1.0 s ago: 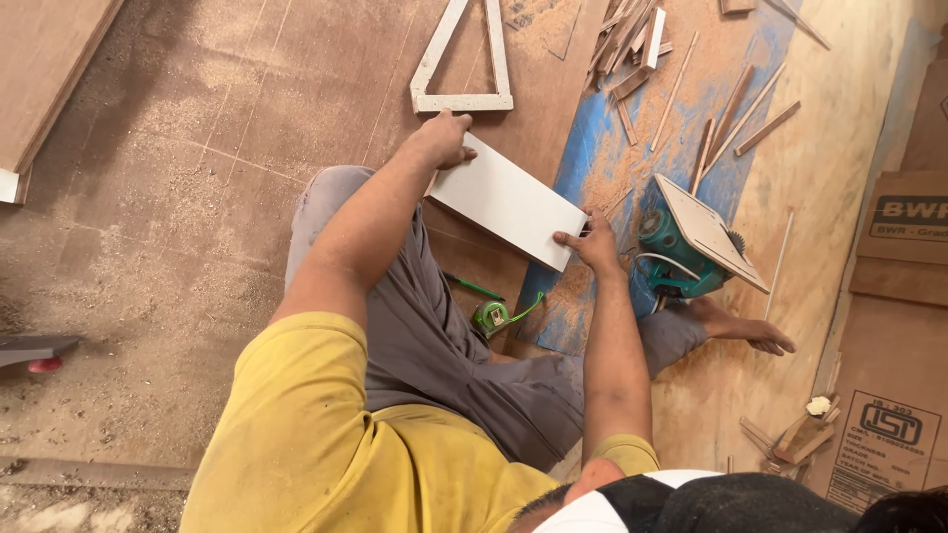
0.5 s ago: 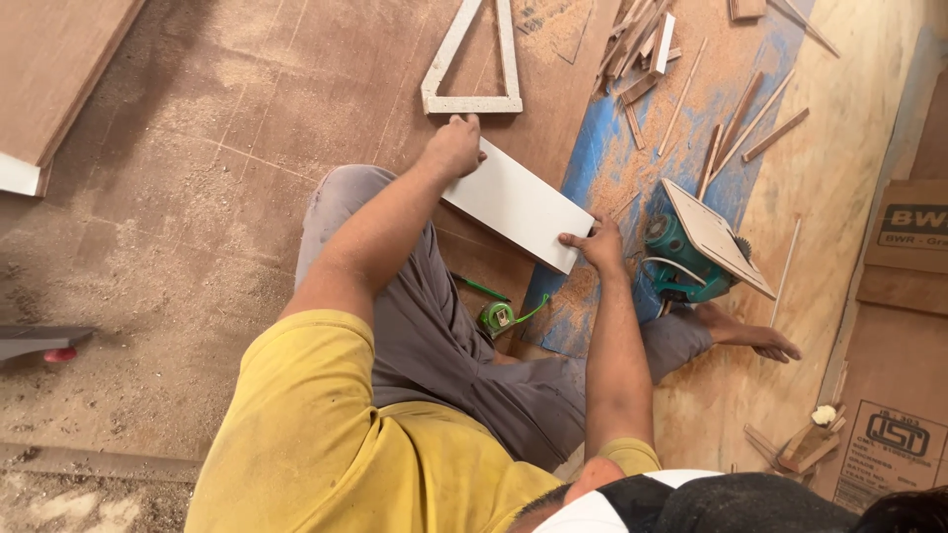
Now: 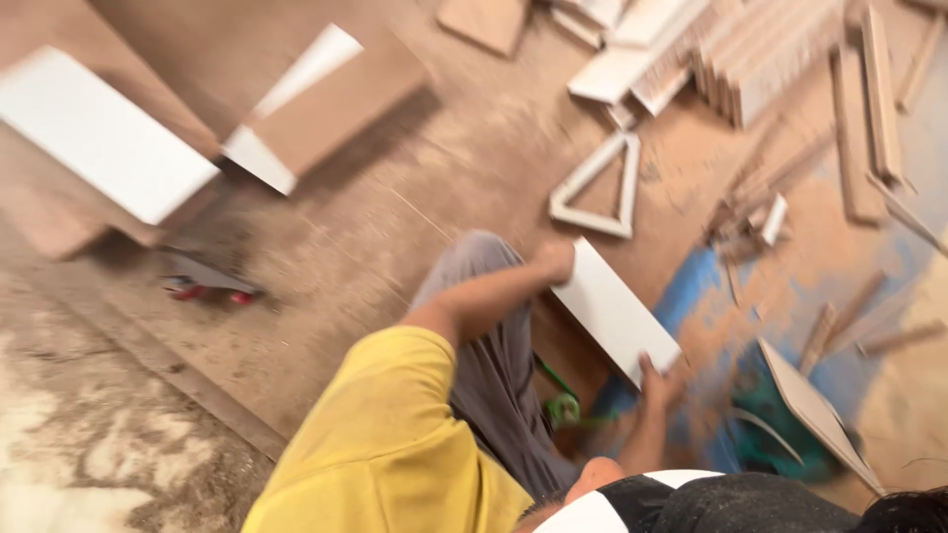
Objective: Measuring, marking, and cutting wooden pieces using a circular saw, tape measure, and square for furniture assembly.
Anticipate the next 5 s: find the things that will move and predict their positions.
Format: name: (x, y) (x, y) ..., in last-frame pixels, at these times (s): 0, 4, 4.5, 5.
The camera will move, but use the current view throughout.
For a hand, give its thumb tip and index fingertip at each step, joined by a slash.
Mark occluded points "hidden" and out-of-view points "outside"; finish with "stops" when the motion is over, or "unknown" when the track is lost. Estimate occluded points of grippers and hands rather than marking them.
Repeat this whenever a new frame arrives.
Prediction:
white laminated board: (615, 311) (73, 121) stops
brown plywood board: (341, 107) (326, 87) (343, 125) (381, 151)
plywood board with one white face: (304, 77) (303, 35) (300, 82) (412, 164)
left hand: (563, 262)/(563, 261) (329, 173)/(250, 93) (350, 172)/(334, 174) (406, 234)/(361, 181)

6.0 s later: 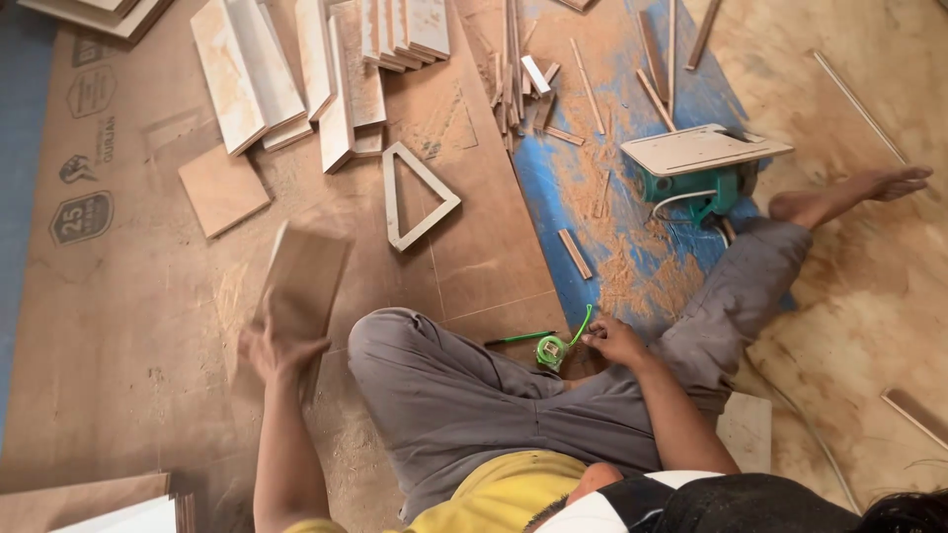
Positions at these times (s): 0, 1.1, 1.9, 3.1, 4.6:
brown plywood board: (296, 303) (461, 267) (466, 258) (311, 372) (311, 372)
plywood board with one white face: (281, 252) (541, 259) hidden (494, 273) (469, 248)
white triangular square: (415, 195) (415, 195) (415, 195) (415, 195) (432, 170)
left hand: (329, 344)/(264, 290) (413, 276)/(392, 273) (478, 307)/(482, 231) (457, 277)/(418, 275) (458, 212)/(452, 197)
right hand: (582, 337)/(590, 328) (555, 300)/(567, 271) (538, 290)/(553, 261) (571, 303)/(576, 278) (680, 245)/(672, 243)

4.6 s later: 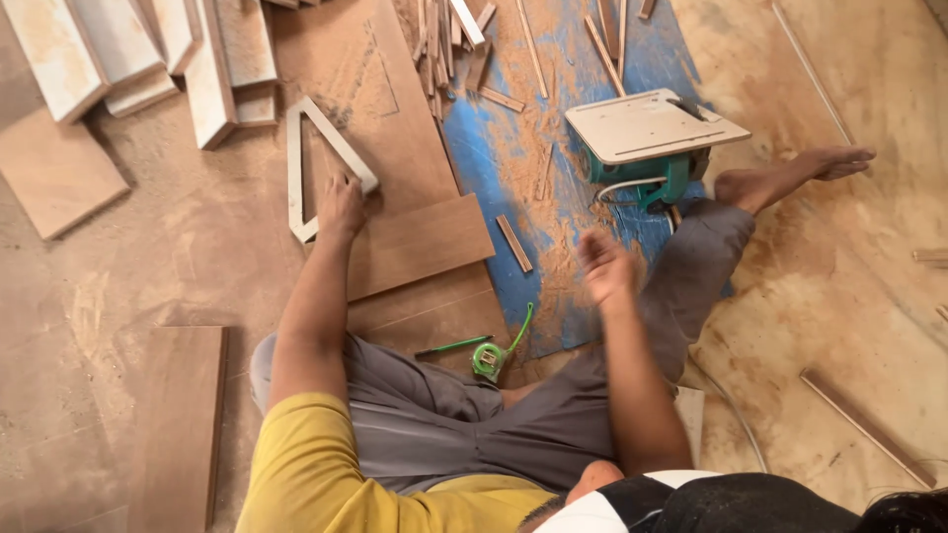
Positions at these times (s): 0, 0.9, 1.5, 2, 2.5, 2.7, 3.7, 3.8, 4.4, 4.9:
white triangular square: (326, 167) (453, 202) (431, 207) (409, 236) (411, 243) (409, 244) (416, 235) stops
teal circular saw: (649, 148) (646, 131) (619, 134) (522, 296) (513, 300) (511, 299) (521, 290) (524, 288) (525, 291) (516, 281)
left hand: (367, 204)/(358, 185) (463, 272)/(460, 247) (450, 284)/(444, 194) (463, 287)/(451, 196) (468, 285)/(453, 197) (473, 283)/(458, 198) (476, 277)/(463, 188) stops
right hand: (605, 235)/(597, 233) (668, 176)/(630, 173) (663, 182)/(664, 174) (583, 302)/(575, 274) (577, 314)/(571, 288) (577, 311)/(571, 291) (586, 302)/(578, 272) (586, 301)/(579, 272) (589, 302)/(582, 274) (583, 295)/(577, 276)

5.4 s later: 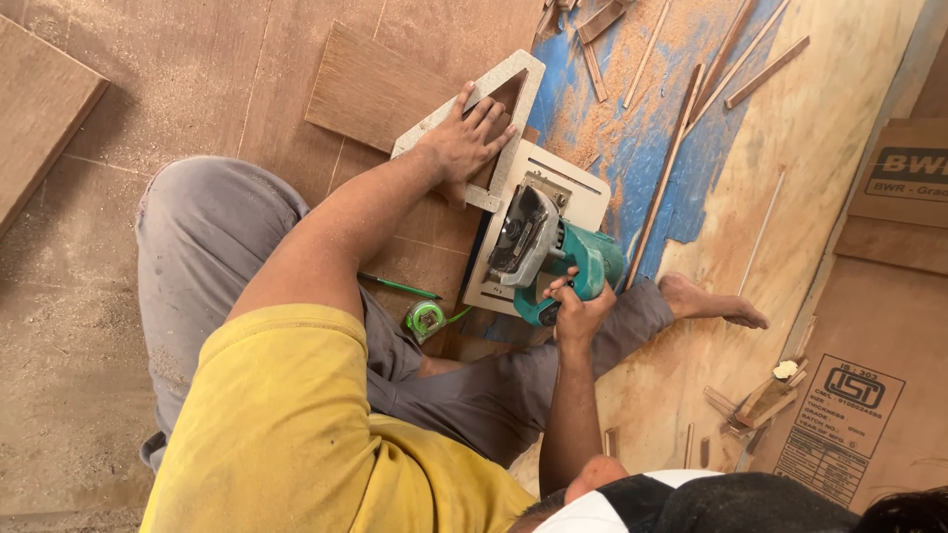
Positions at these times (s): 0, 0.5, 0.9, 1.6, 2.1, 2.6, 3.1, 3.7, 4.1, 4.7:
teal circular saw: (547, 244) (552, 231) (555, 220) (559, 202) (563, 190) (566, 183) (570, 177) (571, 172) (574, 167) (580, 132)
right hand: (561, 286)/(568, 270) (567, 275)/(575, 258) (571, 265)/(579, 249) (580, 247)/(588, 230) (588, 235)/(596, 217) (591, 228)/(598, 211) (595, 222)/(603, 203) (596, 217)/(604, 200) (598, 210)/(606, 193) (613, 162)/(616, 141)

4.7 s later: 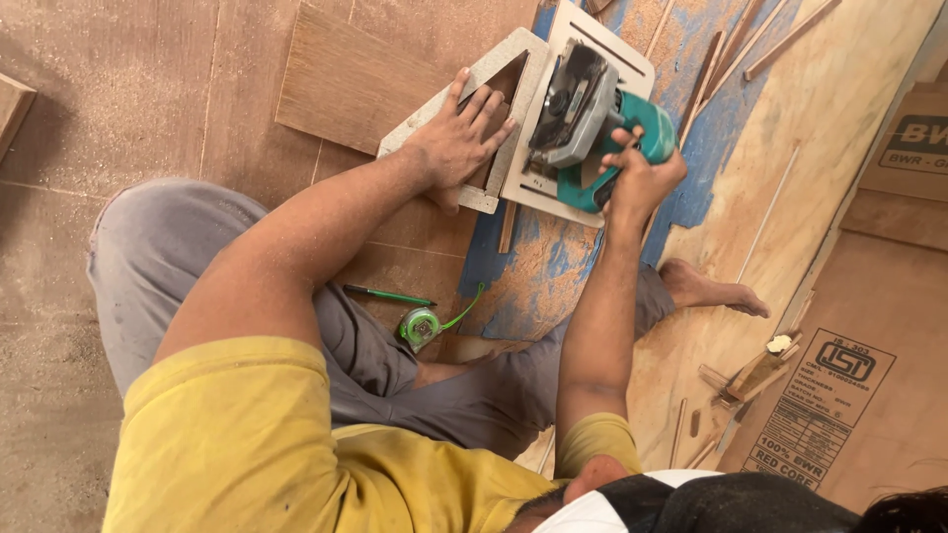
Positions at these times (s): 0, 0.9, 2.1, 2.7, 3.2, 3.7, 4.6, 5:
white triangular square: (477, 123) (449, 148) (455, 154) (447, 156) (448, 155) (444, 158) (443, 162) (448, 156)
teal circular saw: (592, 118) (626, 203) stops
short plywood strip: (508, 225) (508, 225) (516, 164) (512, 168) (495, 216) (507, 173) (515, 157) (477, 228)
left hand: (447, 217)/(508, 123) (413, 221)/(487, 148) (419, 234)/(487, 156) (411, 236)/(481, 159) stops
right hand: (628, 149)/(632, 125) (597, 229)/(590, 225) (517, 181)/(514, 168) (508, 180)/(504, 172) (489, 220)/(489, 213) (502, 173)/(501, 171) (505, 161)/(503, 160) (471, 227)/(471, 227)

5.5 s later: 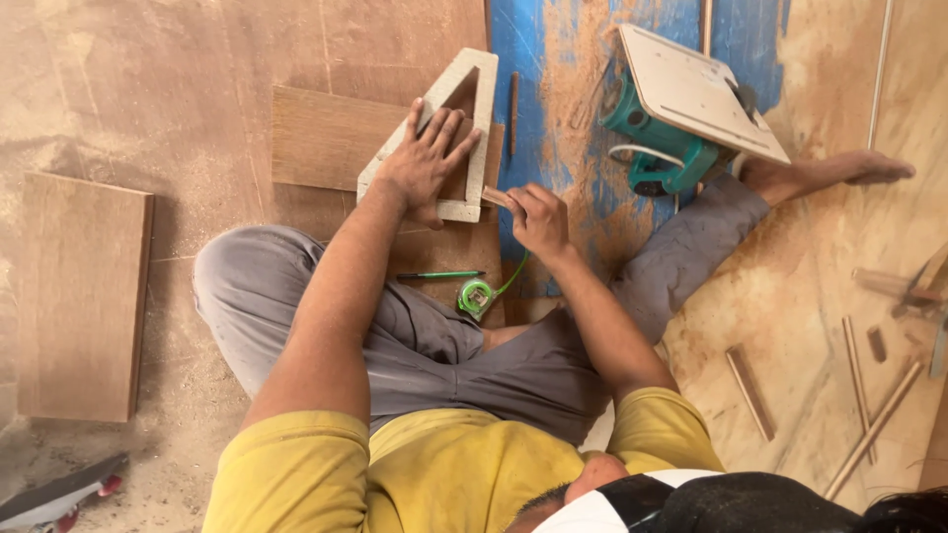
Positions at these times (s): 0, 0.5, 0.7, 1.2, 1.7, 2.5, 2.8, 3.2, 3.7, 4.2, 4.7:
white triangular square: (441, 141) (438, 140) (437, 137) (438, 135) (440, 126) (437, 127) (435, 128) (436, 130) (433, 129) (424, 133) (439, 132)
short plywood strip: (501, 198) (515, 128) (496, 157) (496, 150) (527, 214) (545, 253) stops
green pencil: (441, 274) (441, 274) (441, 274) (441, 274) (441, 274) (485, 233) (524, 203) (499, 210) (517, 211) (500, 196) (499, 195)
left hand: (433, 229)/(477, 130) (431, 228)/(472, 129) (429, 227)/(472, 129) (428, 226)/(473, 129) (426, 216)/(473, 120) (428, 209)/(464, 113) (426, 213)/(462, 118) (427, 215)/(465, 118) (421, 214)/(464, 118) (405, 206)/(423, 187) (425, 203)/(437, 180)
right hand: (506, 194)/(508, 192) (519, 127)/(517, 126) (505, 162)/(504, 165) (506, 147)/(502, 151) (524, 210)/(533, 202) (482, 235)/(477, 226) (502, 193)/(503, 189) (477, 194)/(476, 194) (508, 188)/(490, 193) (481, 184)/(465, 178) (480, 182)/(464, 176)

